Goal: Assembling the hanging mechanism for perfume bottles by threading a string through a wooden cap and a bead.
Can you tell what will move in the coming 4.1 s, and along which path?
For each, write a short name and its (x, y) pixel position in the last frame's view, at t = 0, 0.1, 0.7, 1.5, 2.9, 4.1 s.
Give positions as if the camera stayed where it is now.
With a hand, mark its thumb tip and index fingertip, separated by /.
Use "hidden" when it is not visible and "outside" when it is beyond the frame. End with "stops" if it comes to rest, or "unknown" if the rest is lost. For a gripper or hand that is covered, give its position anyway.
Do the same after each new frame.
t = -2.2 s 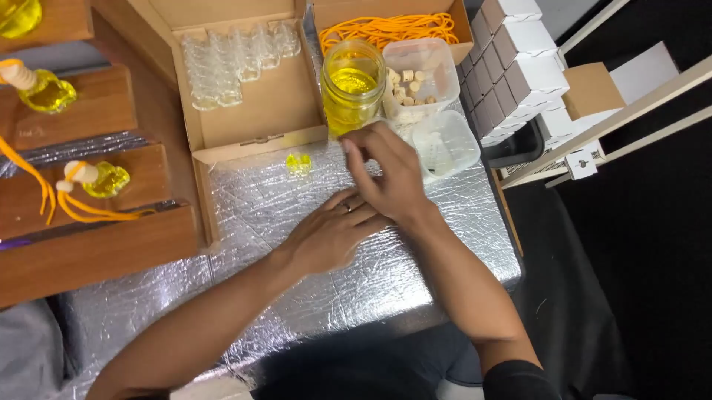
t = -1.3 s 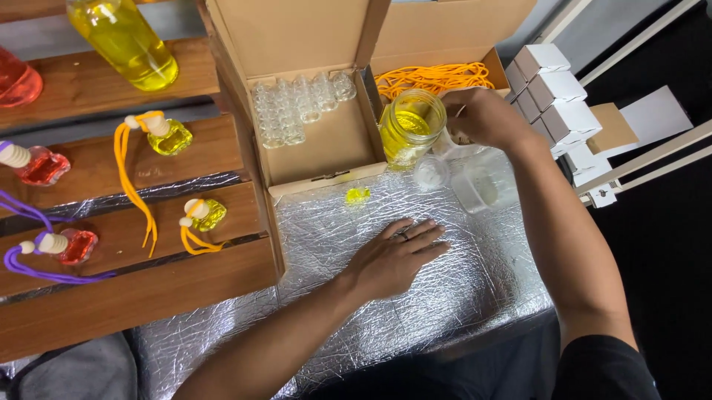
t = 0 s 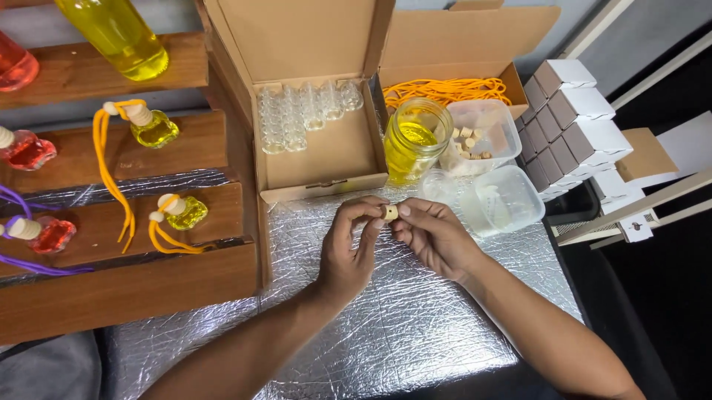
small wooden bottle cap: (390, 211) (391, 215) (386, 218) (385, 216) (390, 226) (401, 232)
left hand: (377, 219)/(379, 212) (380, 223)/(382, 216) (380, 224)/(380, 208) (377, 222)/(383, 200) (397, 236)/(386, 217) (405, 246)/(408, 230)
right hand: (403, 211)/(393, 215) (402, 213)/(391, 218) (398, 216)/(386, 204) (394, 213)/(384, 206) (503, 176)/(499, 167) (483, 25)/(483, 30)

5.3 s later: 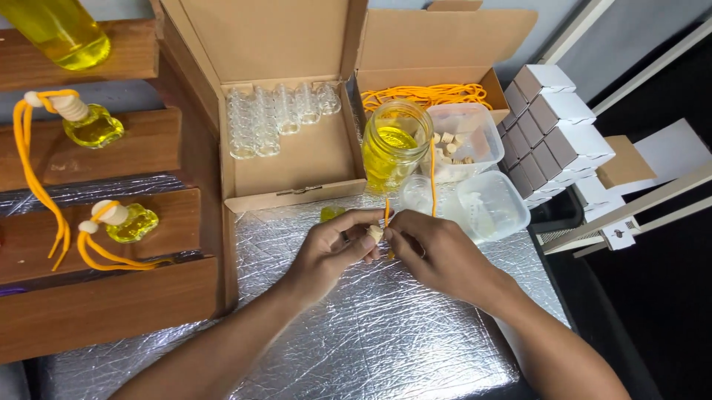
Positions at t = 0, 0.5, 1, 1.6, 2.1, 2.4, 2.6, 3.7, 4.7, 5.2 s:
orange string: (392, 251) (395, 256) (419, 230) (405, 238) (405, 238) (410, 237) (409, 238) (389, 249) stops
left hand: (368, 243)/(382, 220) (378, 245)/(389, 232) (364, 230)/(380, 216) (362, 225)/(378, 211) (364, 228)/(377, 209) (363, 230)/(374, 209) (365, 232)/(373, 211) (373, 237)/(373, 218) stops
right hand: (383, 232)/(387, 242) (393, 227)/(385, 216) (394, 222)/(392, 223) (384, 229)/(389, 237) (385, 228)/(387, 235) (389, 224)/(393, 231) (386, 224)/(386, 231) (376, 218)/(367, 218) (373, 222)/(365, 222) (379, 220)/(368, 223)

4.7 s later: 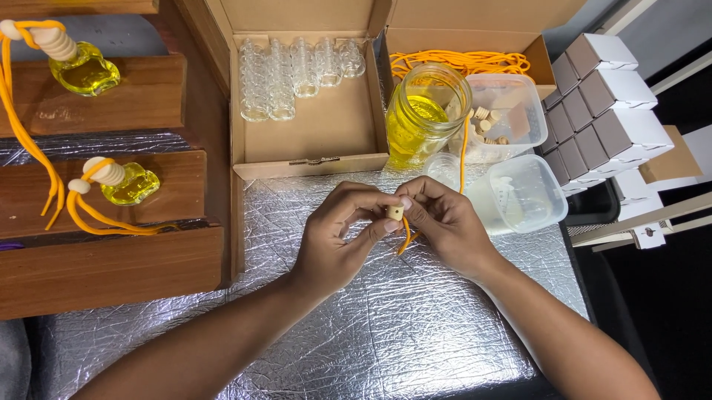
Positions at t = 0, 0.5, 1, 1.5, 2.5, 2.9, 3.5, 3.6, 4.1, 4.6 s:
orange string: (408, 233) (410, 233) (410, 233) (411, 234) (413, 237) (417, 231) (415, 235) (414, 241) (428, 226) (428, 225)
left hand: (393, 219)/(396, 197) (393, 221)/(396, 198) (395, 220)/(397, 199) (393, 223)/(395, 201) (391, 221)/(397, 201) (382, 215)/(377, 191) (377, 206)/(381, 203) (378, 207)/(383, 205) (380, 211)/(384, 209) (370, 208)/(379, 202)
right hand: (394, 202)/(385, 202) (402, 200)/(388, 202) (400, 199)/(389, 203) (397, 199)/(387, 205) (396, 195)/(384, 207) (409, 196)/(400, 196) (404, 203)/(406, 194) (396, 212)/(403, 188) (397, 213)/(391, 196) (397, 215)/(389, 197)

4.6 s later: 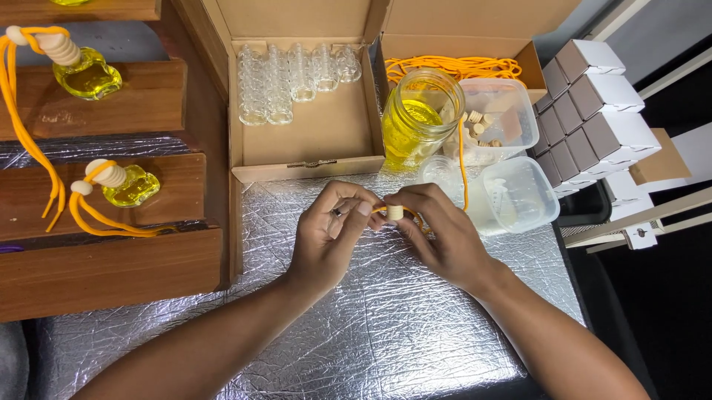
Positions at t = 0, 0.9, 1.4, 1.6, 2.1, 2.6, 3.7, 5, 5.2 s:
small wooden bottle cap: (395, 212) (405, 201) (408, 196) (410, 196) (412, 195) (401, 206) (407, 200) (375, 197) (373, 195)
orange string: (424, 226) (426, 218) (427, 218) (430, 216) (435, 213) (423, 218) (431, 214) (400, 249) (387, 280)
left hand: (367, 209)/(376, 203) (379, 216)/(392, 194) (381, 229)/(393, 194) (380, 232)/(394, 192) (378, 230)/(396, 192) (381, 210)/(391, 197) (373, 234)/(393, 196) (377, 206)/(366, 197) (372, 208)/(365, 197)
right hand: (394, 216)/(386, 198) (402, 208)/(401, 185) (407, 204)/(406, 180) (409, 202)/(407, 177) (409, 201)/(409, 175) (399, 210)/(394, 191) (409, 203)/(400, 182) (390, 256)/(391, 241) (380, 324)/(367, 322)

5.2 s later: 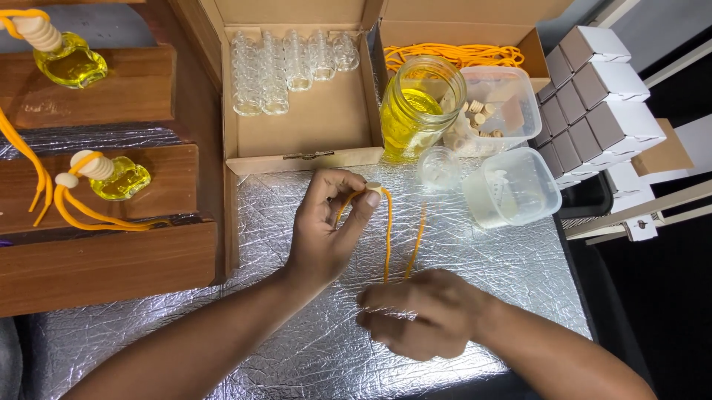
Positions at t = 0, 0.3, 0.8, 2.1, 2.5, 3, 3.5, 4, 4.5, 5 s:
small wooden bottle cap: (373, 188) (370, 187) (383, 201) (397, 201) (390, 213) (396, 213) (417, 186) (423, 175) (418, 177) (401, 195)
orange string: (387, 274) (371, 291) (382, 295) (411, 269) (408, 266) (397, 264) (404, 253) (417, 246) (408, 252) (402, 259)
left hand: (371, 201)/(364, 189) (368, 200)/(361, 193) (383, 207)/(375, 203) (372, 211)/(376, 191) (381, 208)/(373, 193) (392, 219)/(372, 205) (407, 234)/(417, 221) (404, 313)/(409, 321) (402, 302)/(344, 298) (378, 210)/(383, 191)
right hand: (380, 319)/(366, 317) (410, 343)/(393, 334) (384, 212)/(382, 192) (398, 207)/(399, 187) (394, 216)/(395, 199) (402, 222)/(384, 205) (415, 200)/(407, 179) (424, 186)/(421, 165) (420, 179)/(418, 157) (404, 202)/(400, 181)

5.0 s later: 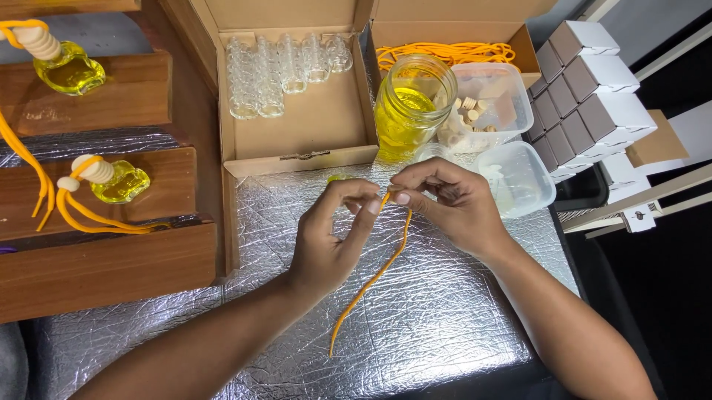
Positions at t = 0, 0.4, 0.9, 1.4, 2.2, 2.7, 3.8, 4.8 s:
small wooden bottle cap: (395, 191) (389, 196) (393, 190) (402, 184) (411, 182) (389, 204) (406, 183) (439, 156)
orange string: (397, 253) (400, 255) (398, 242) (403, 234) (402, 232) (390, 241) (382, 241) (419, 232)
left hand: (372, 205)/(376, 187) (371, 201)/(379, 191) (370, 203)/(382, 186) (375, 213)/(387, 178) (378, 228)/(394, 178) (359, 193)/(389, 169) (393, 221)/(409, 224) (409, 296)/(405, 304)
right hand: (397, 198)/(393, 177) (387, 208)/(385, 185) (393, 200)/(391, 174) (402, 187)/(402, 169) (411, 187)/(411, 170) (389, 209)/(388, 192) (400, 199)/(393, 175) (439, 159)/(437, 139)

